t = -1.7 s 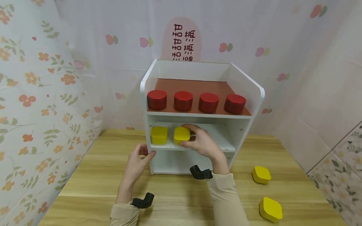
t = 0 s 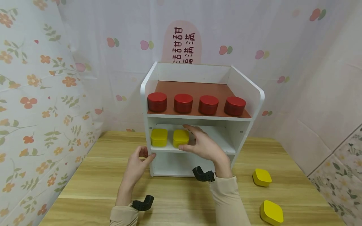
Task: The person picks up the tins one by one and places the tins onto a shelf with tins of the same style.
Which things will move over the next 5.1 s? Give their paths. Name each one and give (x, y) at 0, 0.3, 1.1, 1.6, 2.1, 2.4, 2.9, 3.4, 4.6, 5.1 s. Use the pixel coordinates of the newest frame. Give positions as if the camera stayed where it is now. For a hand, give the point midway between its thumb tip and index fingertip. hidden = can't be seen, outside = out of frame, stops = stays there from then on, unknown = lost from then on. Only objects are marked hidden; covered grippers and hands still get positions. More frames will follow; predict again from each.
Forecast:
yellow square tin: (271, 213) (271, 213) (271, 213) (271, 213) (271, 213) (271, 213) (275, 212) (273, 211) (237, 176) (224, 155)
right hand: (183, 137) (189, 142) (227, 172) (257, 184) (273, 194) (274, 202) (272, 209) (273, 211) (233, 180) (221, 160)

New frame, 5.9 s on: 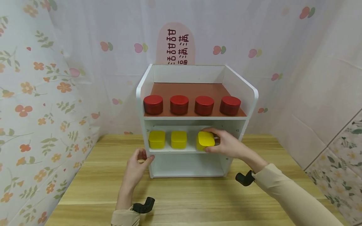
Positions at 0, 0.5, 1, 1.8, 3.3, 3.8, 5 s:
right hand: (205, 142) (202, 139) (201, 140) (201, 140) (209, 133) (226, 143) (260, 161)

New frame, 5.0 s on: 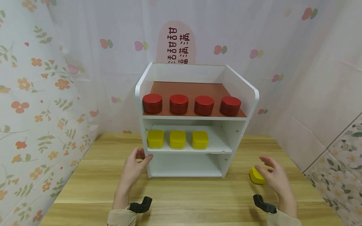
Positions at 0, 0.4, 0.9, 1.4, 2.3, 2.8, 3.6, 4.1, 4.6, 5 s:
yellow square tin: (258, 175) (258, 175) (258, 175) (259, 176) (258, 174) (258, 166) (255, 155) (248, 154) (233, 153) (224, 151)
right hand: (260, 162) (261, 166) (258, 170) (259, 173) (258, 171) (257, 164) (255, 154) (246, 154) (232, 154) (223, 152)

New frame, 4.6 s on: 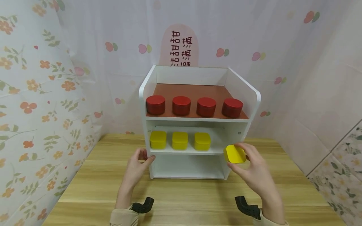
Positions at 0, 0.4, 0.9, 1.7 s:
yellow square tin: (235, 154) (225, 152) (221, 147) (225, 143)
right hand: (234, 156) (225, 153) (220, 147) (226, 144)

